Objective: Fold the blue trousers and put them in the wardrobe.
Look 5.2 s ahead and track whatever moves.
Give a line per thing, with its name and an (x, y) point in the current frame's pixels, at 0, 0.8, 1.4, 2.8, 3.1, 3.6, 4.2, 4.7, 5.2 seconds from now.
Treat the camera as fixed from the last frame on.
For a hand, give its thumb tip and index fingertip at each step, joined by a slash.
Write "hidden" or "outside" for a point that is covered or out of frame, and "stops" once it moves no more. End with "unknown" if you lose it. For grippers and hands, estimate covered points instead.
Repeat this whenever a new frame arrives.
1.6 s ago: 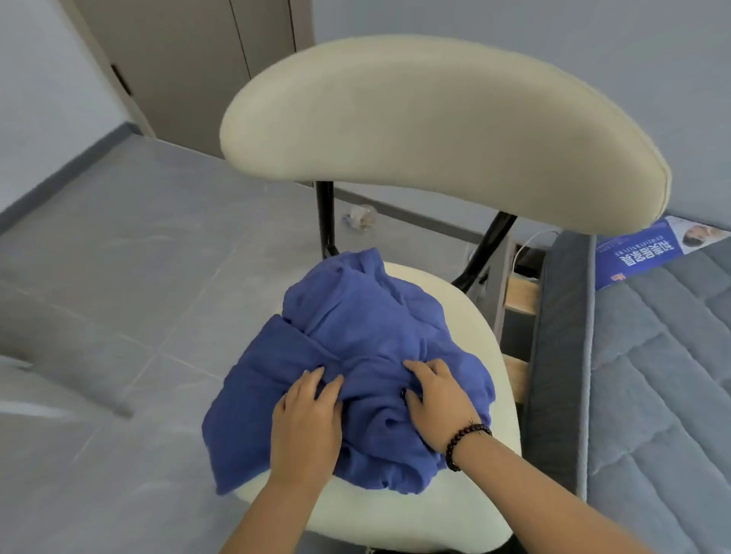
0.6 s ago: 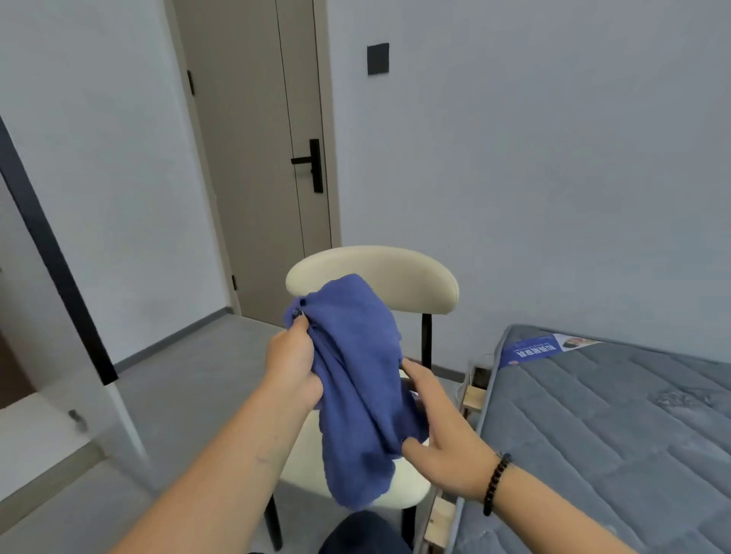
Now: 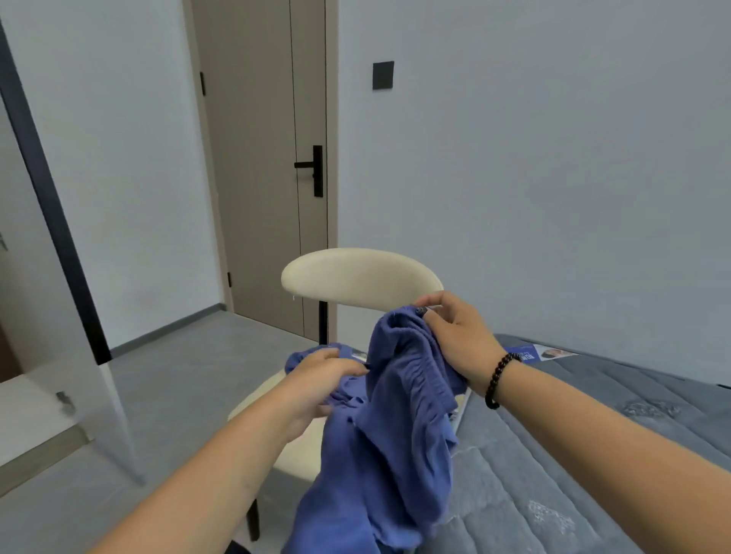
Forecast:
blue trousers: (383, 445) (429, 402) (457, 350) (471, 256) (465, 267) (467, 285) (500, 384) (572, 217) (627, 336)
left hand: (365, 369)/(357, 357) (421, 327)/(437, 310) (406, 244)/(420, 246) (423, 87)/(422, 88) (443, 109)/(446, 114) (421, 133)/(439, 111) (471, 244)/(477, 239) (582, 82)/(588, 73) (537, 309)/(563, 293)
right hand: (420, 307)/(411, 307) (464, 307)/(461, 310) (512, 268)/(503, 260) (635, 86)/(599, 91) (564, 89)/(555, 97) (490, 125)/(455, 112) (598, 304)/(624, 298) outside/(725, 80) outside/(728, 317)

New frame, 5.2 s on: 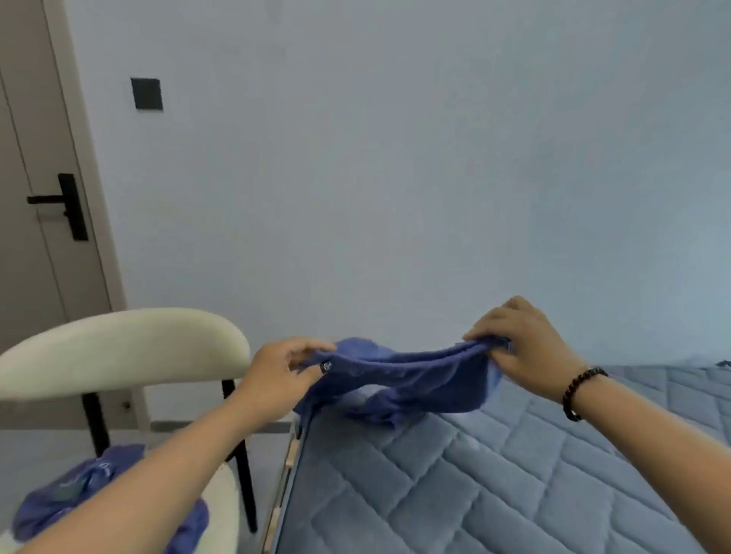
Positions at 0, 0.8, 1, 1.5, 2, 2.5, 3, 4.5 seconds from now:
blue trousers: (400, 383) outside (388, 551) outside outside outside (319, 541) outside
left hand: (319, 372)/(337, 352) outside outside outside outside outside outside outside
right hand: (491, 350)/(466, 345) outside outside outside outside outside outside outside

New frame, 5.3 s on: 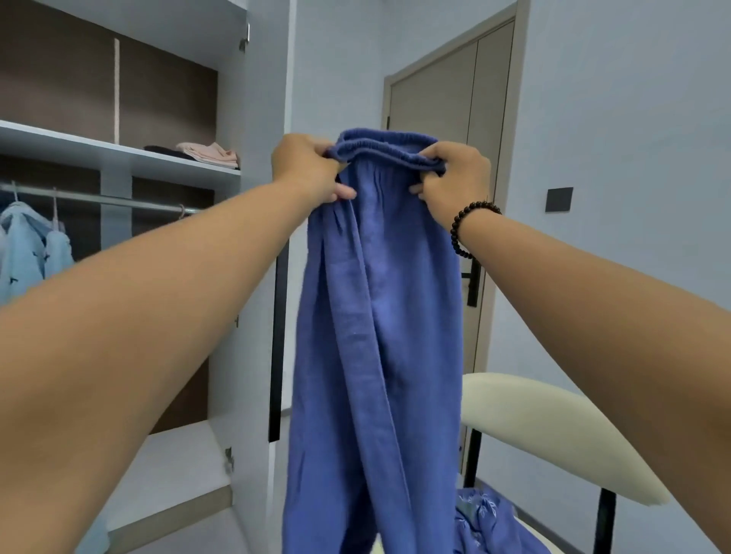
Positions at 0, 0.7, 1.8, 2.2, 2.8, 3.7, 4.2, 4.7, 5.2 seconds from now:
blue trousers: (377, 360) (381, 406) (222, 445) (162, 476) outside outside outside outside outside
left hand: (344, 163)/(350, 162) (365, 225)/(361, 226) (236, 244)/(245, 237) (264, 236)/(279, 224) (236, 528)/(236, 446) outside outside outside outside
right hand: (436, 182)/(415, 168) (432, 234)/(439, 224) (251, 233)/(237, 242) (276, 207)/(265, 215) (313, 315)/(308, 314) outside outside outside outside

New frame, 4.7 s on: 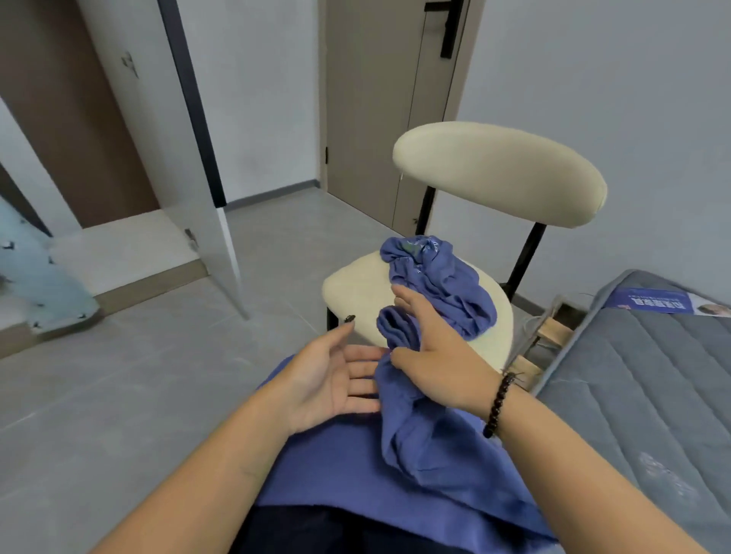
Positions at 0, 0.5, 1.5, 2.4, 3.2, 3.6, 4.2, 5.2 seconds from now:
blue trousers: (388, 457) (329, 421) (325, 424) (390, 421) (388, 455) (394, 459) (407, 444) (296, 443)
left hand: (357, 325)/(390, 360) (288, 322)/(301, 319) (248, 442)/(265, 453) (275, 407)/(284, 401) (270, 411)/(250, 370) (376, 480)/(377, 404) (373, 420)/(377, 384) (266, 385)/(270, 417)
right hand: (393, 353)/(391, 286) (333, 364)/(338, 299) (350, 383)/(353, 399) (484, 406)/(486, 418) (476, 472)/(472, 453) (464, 427)/(457, 445) (477, 358)/(467, 367) (322, 408)/(340, 409)

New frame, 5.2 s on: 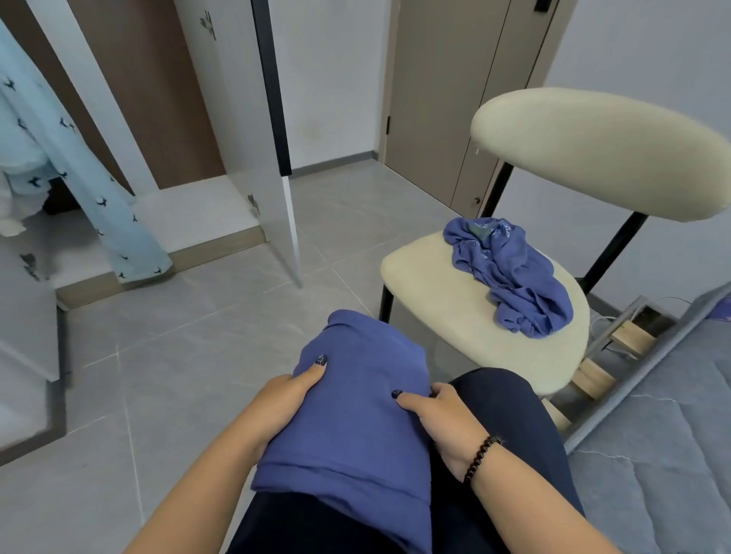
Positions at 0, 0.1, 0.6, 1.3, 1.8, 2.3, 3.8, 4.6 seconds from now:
blue trousers: (356, 423) (352, 424) (369, 388) (402, 251) (323, 89) outside outside outside
left hand: (332, 362)/(332, 393) (336, 366)/(331, 388) (353, 313)/(359, 323) (371, 175)/(380, 181) outside outside outside outside
right hand: (386, 393)/(400, 394) (389, 399)/(387, 407) (413, 366)/(402, 351) (433, 192)/(425, 195) outside outside outside outside

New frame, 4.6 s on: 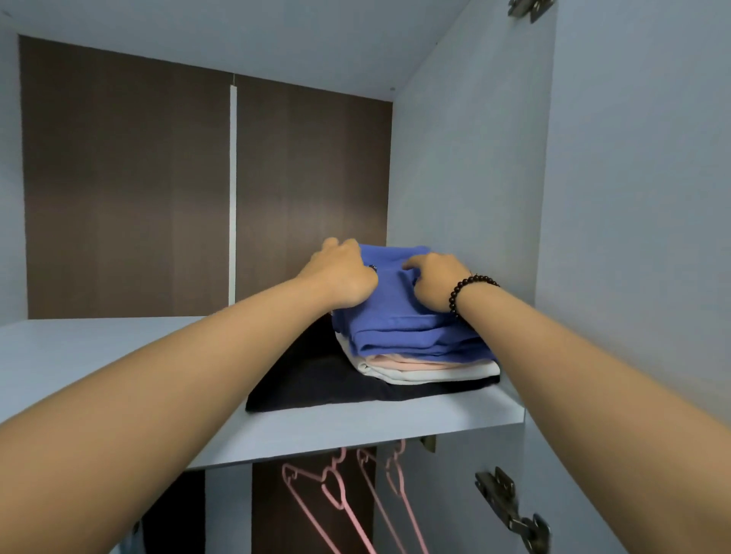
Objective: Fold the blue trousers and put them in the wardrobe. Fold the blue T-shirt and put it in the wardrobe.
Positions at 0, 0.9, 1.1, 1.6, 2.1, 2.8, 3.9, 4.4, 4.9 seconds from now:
blue trousers: (400, 306) (392, 305) (400, 300) (391, 290) (391, 290) (391, 290) hidden hidden hidden
left hand: (366, 266)/(355, 251) (364, 297)/(356, 305) (369, 291)/(368, 290) outside unknown
right hand: (422, 277)/(405, 263) (408, 292)/(403, 276) (437, 285)/(429, 275) outside/(601, 529) unknown

